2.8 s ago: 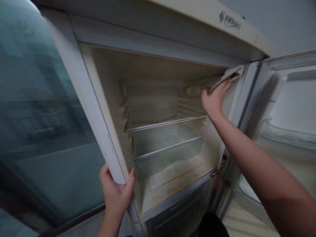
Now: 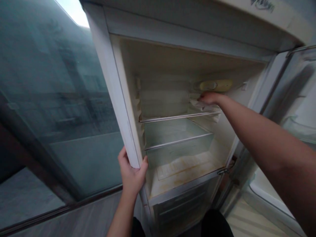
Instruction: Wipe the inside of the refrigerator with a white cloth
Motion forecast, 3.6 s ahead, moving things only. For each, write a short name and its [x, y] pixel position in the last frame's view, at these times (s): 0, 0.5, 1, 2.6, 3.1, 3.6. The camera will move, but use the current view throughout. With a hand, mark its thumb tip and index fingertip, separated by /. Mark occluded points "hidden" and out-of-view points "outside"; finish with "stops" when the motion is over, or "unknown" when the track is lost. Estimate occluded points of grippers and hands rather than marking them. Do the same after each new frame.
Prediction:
white cloth: [198, 105] [151, 109] [151, 110] hidden hidden [190, 109]
right hand: [196, 99]/[198, 102] [161, 112]/[162, 112] [158, 109]/[160, 112] unknown

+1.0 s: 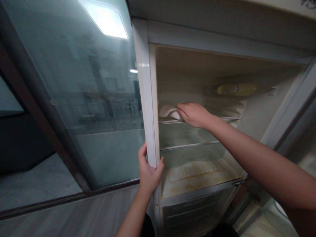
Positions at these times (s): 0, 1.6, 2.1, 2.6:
white cloth: [169, 112] hidden hidden [205, 113]

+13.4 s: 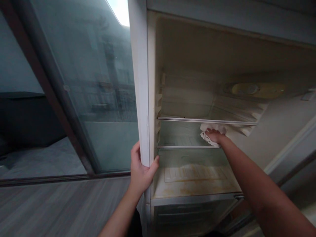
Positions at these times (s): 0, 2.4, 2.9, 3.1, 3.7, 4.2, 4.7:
white cloth: hidden hidden [219, 128] [219, 132] [220, 144] [181, 143] [173, 155]

